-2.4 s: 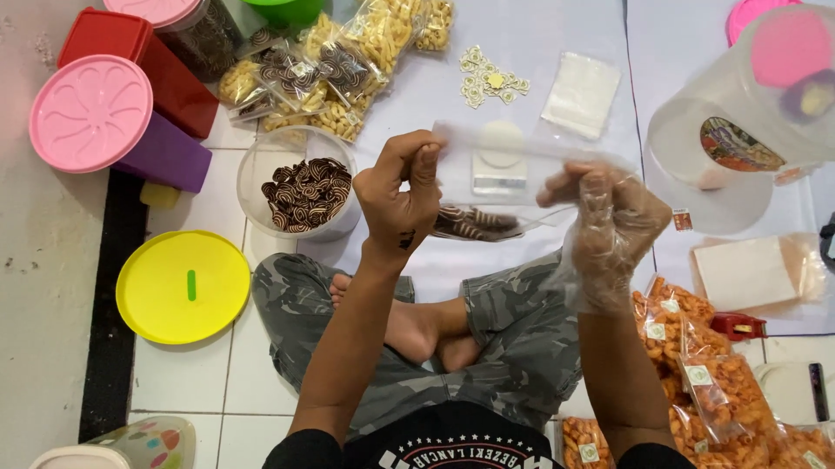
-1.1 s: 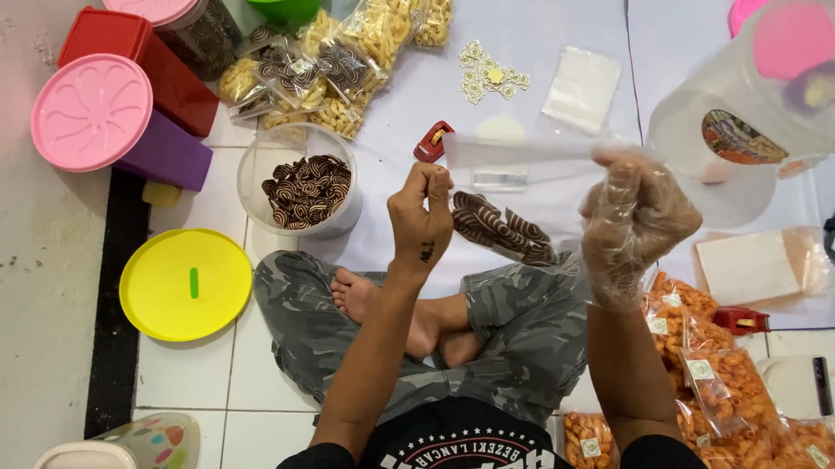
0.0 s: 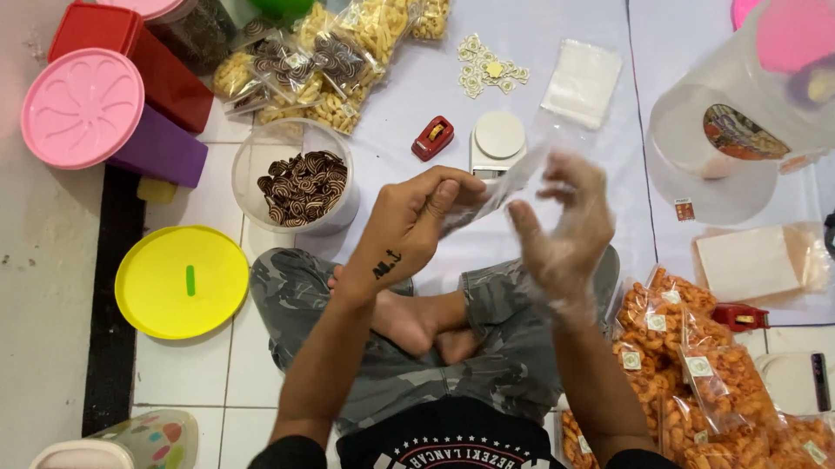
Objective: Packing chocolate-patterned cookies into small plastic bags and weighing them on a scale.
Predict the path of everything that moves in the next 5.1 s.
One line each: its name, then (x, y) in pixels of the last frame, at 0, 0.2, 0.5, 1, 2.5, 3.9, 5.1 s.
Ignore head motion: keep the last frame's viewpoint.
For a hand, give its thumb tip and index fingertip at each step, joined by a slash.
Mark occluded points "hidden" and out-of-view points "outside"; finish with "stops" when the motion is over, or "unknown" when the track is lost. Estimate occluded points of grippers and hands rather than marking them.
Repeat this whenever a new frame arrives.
small clear bag of chocolate-swirl cookies: (493, 195) (478, 209) (492, 204) (484, 191) (484, 196) (470, 190) (470, 193)
left hand: (453, 180)/(484, 183) (453, 163)/(481, 170) (468, 190)/(461, 154) (439, 165)/(441, 145) (459, 168)/(473, 152) (435, 165)/(450, 160) (429, 160)/(442, 158)
right hand: (510, 197)/(548, 155) (528, 185)/(525, 184) (544, 167)/(538, 166) (555, 174)/(562, 150) (547, 174)/(552, 129) (517, 169)/(512, 172) (519, 170)/(519, 167)

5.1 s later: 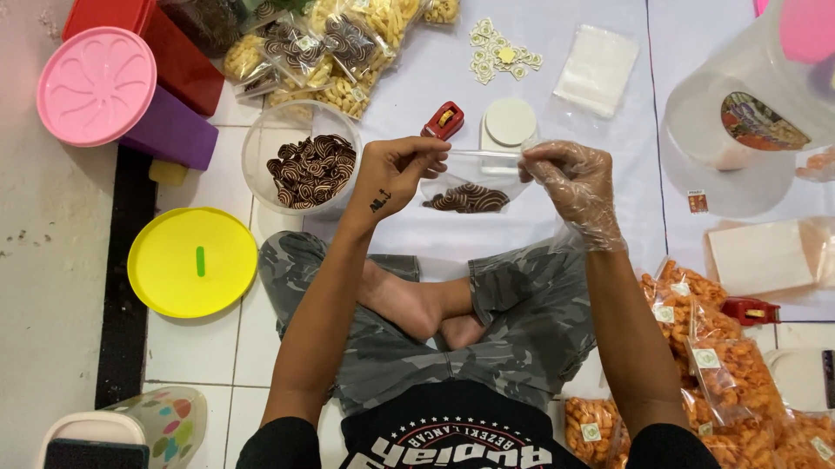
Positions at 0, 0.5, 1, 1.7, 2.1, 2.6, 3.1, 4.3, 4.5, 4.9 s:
left hand: (433, 150)/(447, 148) (436, 150)/(445, 129) (423, 149)/(441, 145) (428, 154)/(442, 144) (421, 151)/(441, 147) (428, 149)/(441, 140) (427, 151)/(441, 148) (424, 157)/(439, 154) (430, 169)/(439, 156) (435, 172)/(443, 146)
right hand: (526, 160)/(526, 157) (519, 161)/(522, 141) (520, 157)/(520, 153) (520, 159)/(519, 143) (523, 163)/(522, 159) (522, 158)/(521, 142) (525, 159)/(524, 155) (520, 163)/(517, 158) (514, 172)/(518, 157) (517, 163)/(516, 155)

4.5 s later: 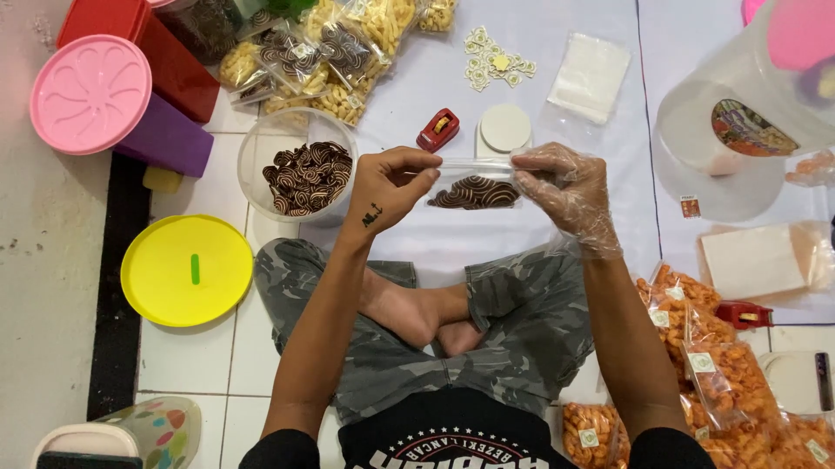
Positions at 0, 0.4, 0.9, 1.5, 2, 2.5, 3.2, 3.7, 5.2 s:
small clear bag of chocolate-swirl cookies: (475, 186) (476, 189) (471, 186) (489, 186) (495, 176) (482, 170) (490, 191) (492, 194) (488, 211)
left hand: (429, 174)/(439, 161) (435, 176)/(442, 151) (436, 154)/(435, 155) (447, 147)/(451, 143) (443, 141)/(451, 133) (470, 148)/(476, 145) (447, 153)/(454, 154) (449, 158)/(455, 158) (487, 181)/(478, 180)
right hand: (513, 177)/(516, 163) (516, 168)/(515, 160) (515, 173)/(514, 167) (537, 146)/(542, 145) (550, 139)/(552, 139) (480, 160)/(479, 143) (518, 163)/(517, 176) (531, 172)/(533, 188) (502, 196)/(500, 196)

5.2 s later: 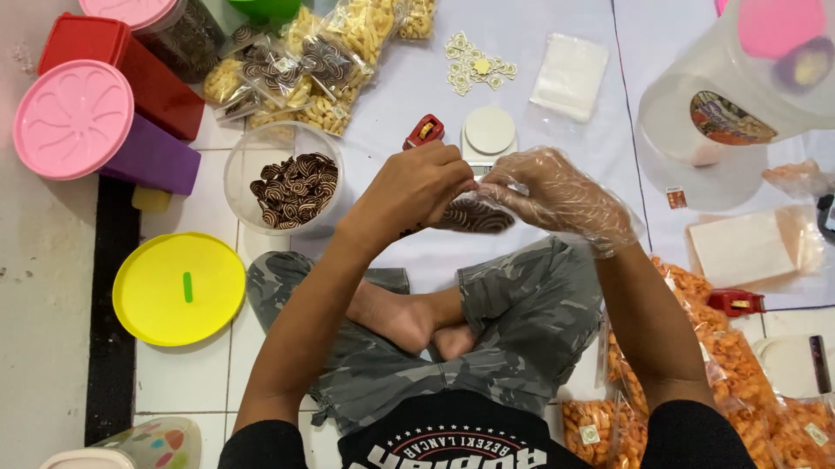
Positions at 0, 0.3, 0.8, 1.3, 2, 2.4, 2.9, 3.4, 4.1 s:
small clear bag of chocolate-swirl cookies: (475, 210) (480, 193) (505, 158) (522, 130) (509, 154) (501, 183) (515, 168) (525, 176) (508, 183)
red tape dispenser: (424, 133) (424, 133) (424, 133) (424, 133) (424, 133) (424, 133) (421, 144) (419, 155) (423, 145)
left hand: (472, 180)/(464, 180) (462, 174)/(461, 175) (486, 147)/(486, 147) (511, 112)/(511, 109) (498, 133)/(502, 131) (480, 152)/(482, 153) (443, 128)/(449, 106) (411, 146)/(404, 164) (417, 152)/(414, 159)
right hand: (487, 195)/(486, 195) (500, 179)/(495, 183) (523, 162)/(522, 155) (543, 125)/(542, 123) (531, 151)/(522, 137) (526, 157)/(516, 162) (538, 151)/(532, 156) (548, 164)/(542, 170) (527, 171)/(525, 179)

